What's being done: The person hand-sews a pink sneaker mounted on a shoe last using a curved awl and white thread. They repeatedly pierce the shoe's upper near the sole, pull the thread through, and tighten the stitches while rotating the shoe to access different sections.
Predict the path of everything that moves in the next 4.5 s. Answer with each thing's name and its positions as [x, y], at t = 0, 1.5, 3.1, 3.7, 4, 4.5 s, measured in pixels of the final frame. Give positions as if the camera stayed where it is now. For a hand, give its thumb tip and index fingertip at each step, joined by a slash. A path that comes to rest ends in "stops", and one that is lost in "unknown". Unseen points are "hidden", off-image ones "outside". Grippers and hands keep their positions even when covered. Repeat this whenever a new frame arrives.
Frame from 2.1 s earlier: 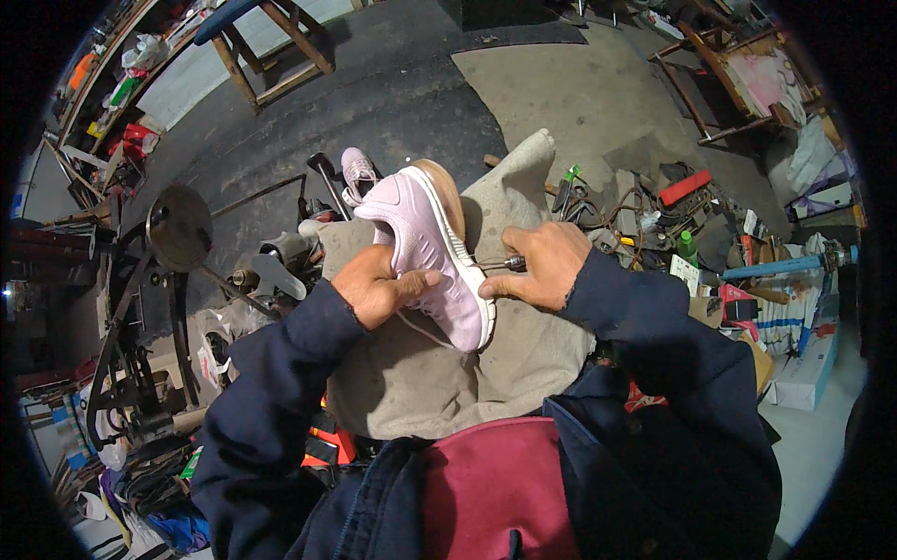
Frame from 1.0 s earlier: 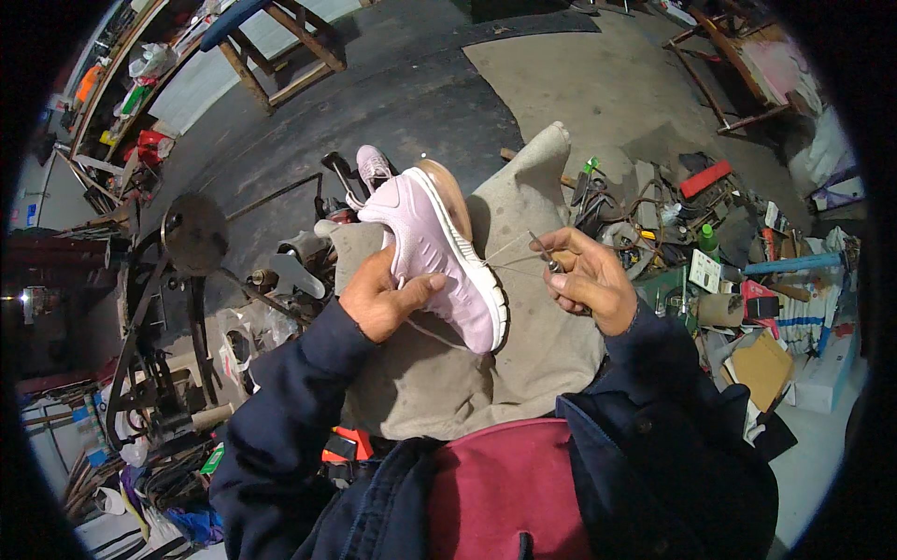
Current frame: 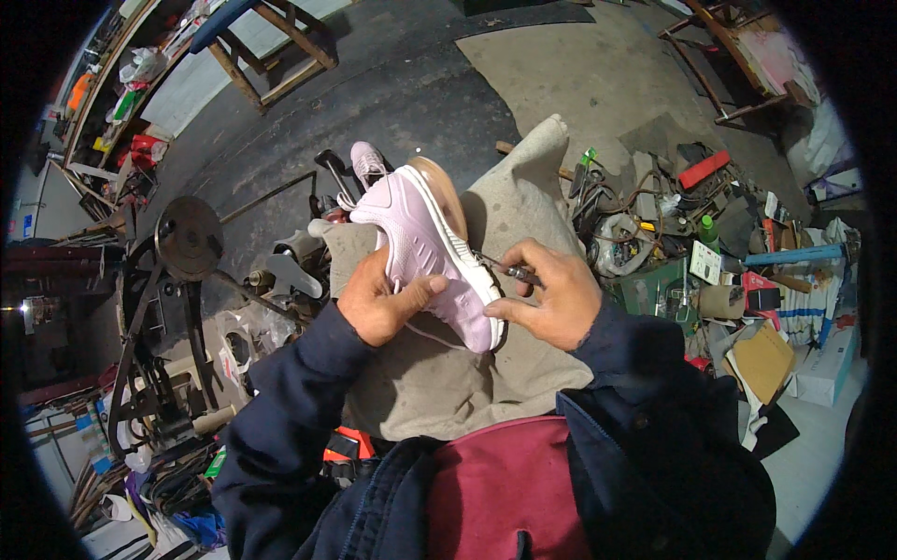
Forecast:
pink sneaker: [435, 255] [430, 257] [470, 243] [383, 338] stops
stitching awl: [516, 272] [507, 264] [535, 257] [283, 248] [218, 293] [214, 367]
white thread: hidden hidden [276, 303] [209, 343] [207, 381] [223, 426]
left hand: [439, 280]/[437, 258] [405, 282]/[400, 287] [194, 318]/[217, 321] [150, 377]/[179, 368] [180, 397]/[162, 370] [196, 422]/[196, 416]
right hand: [496, 307]/[513, 266] [484, 300]/[507, 261] [517, 283]/[528, 262] [282, 274]/[282, 270] [216, 321]/[217, 313] [219, 392]/[221, 384]

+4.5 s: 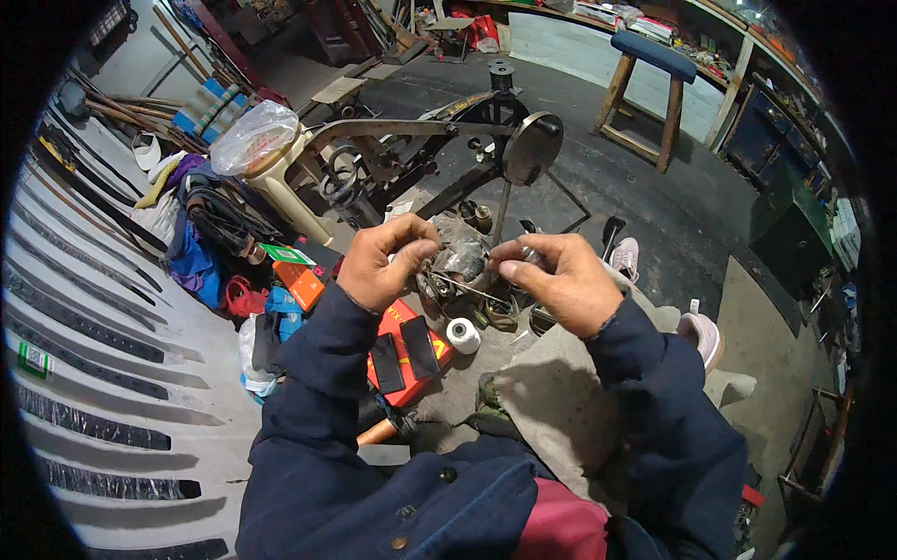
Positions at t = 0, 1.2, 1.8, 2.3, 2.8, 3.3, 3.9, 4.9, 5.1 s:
pink sneaker: [697, 343] [697, 343] [697, 343] [679, 377] [676, 378] [677, 382] [673, 386] [670, 402] [672, 408]
stitching awl: [527, 253] [661, 348] [595, 305] [689, 333] [693, 341] [684, 366] [685, 424] [690, 435] [689, 431]
white thread: [465, 284] [568, 299] [512, 268] [571, 296] [567, 298] [538, 317] [523, 332] [643, 382] [641, 381]
left hand: [435, 246]/[434, 242] [431, 213]/[445, 232] [380, 203]/[396, 218] [384, 227]/[396, 241] [382, 223]/[395, 235] [372, 225]/[383, 238] [374, 226]/[384, 232] [624, 356]/[638, 351] [660, 401]/[673, 392]
right hand: [508, 269]/[500, 262] [655, 353]/[653, 351] [589, 314]/[583, 303] [683, 339]/[682, 332] [683, 349]/[685, 342] [670, 372]/[673, 362] [667, 424]/[679, 414] [671, 436]/[680, 427] [671, 429]/[680, 422]

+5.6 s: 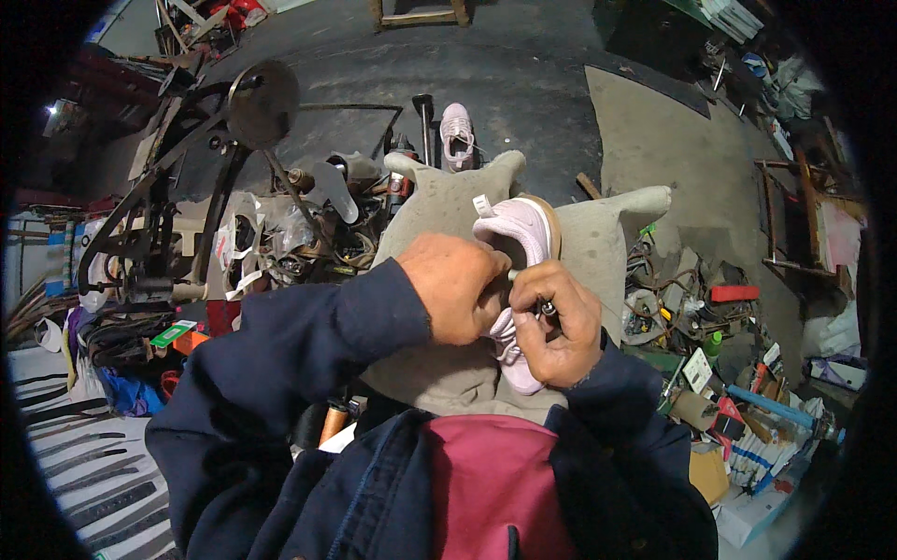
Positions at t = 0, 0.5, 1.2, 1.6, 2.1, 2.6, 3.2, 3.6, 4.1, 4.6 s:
pink sneaker: [519, 287] [513, 289] [513, 290] [522, 289] [514, 295] [517, 247] stops
stitching awl: [547, 308] [553, 304] [553, 301] [603, 282] [577, 313] [598, 309] [596, 293] [655, 273] hidden hidden
white thread: [443, 282] [439, 277] [421, 258] [453, 246] [511, 271] [555, 292] [558, 290] [590, 269] stops
left hand: [484, 294]/[491, 280] [404, 266]/[399, 278] [362, 243]/[356, 247] [418, 244]/[414, 203] [517, 313]/[496, 295] [517, 268]/[518, 245] [518, 275]/[521, 256] [516, 285]/[520, 251] [514, 290]/[521, 256] [508, 294]/[526, 264]
right hand: [523, 307]/[527, 296] [527, 304]/[529, 296] [528, 300]/[526, 289] [582, 290]/[586, 258] [565, 322]/[571, 308] [579, 305]/[583, 305] [577, 284]/[571, 303] [659, 270]/[658, 255] [574, 332]/[566, 291] [576, 332]/[554, 295]

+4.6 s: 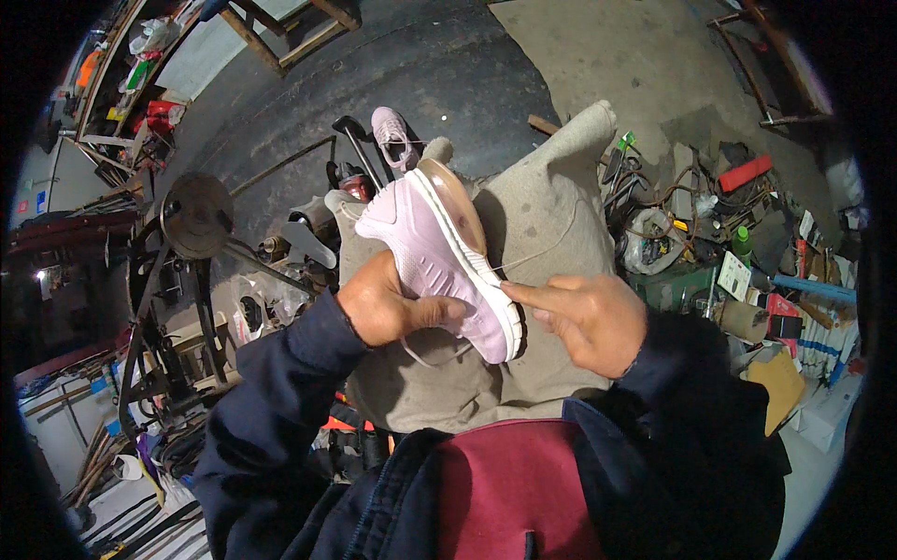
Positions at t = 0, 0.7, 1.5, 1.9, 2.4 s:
pink sneaker: [444, 260] [450, 263] [448, 265] [452, 268] [476, 254]
white thread: [552, 244] hidden hidden [334, 289] [313, 304]
left hand: [456, 313]/[468, 268] [458, 308]/[473, 282] [380, 287]/[390, 261] [289, 301]/[290, 292] [255, 328]/[254, 315]
right hand: [552, 319]/[512, 289] [519, 298]/[509, 290] [512, 294]/[514, 276] [517, 290]/[522, 271] [535, 276]/[538, 263]

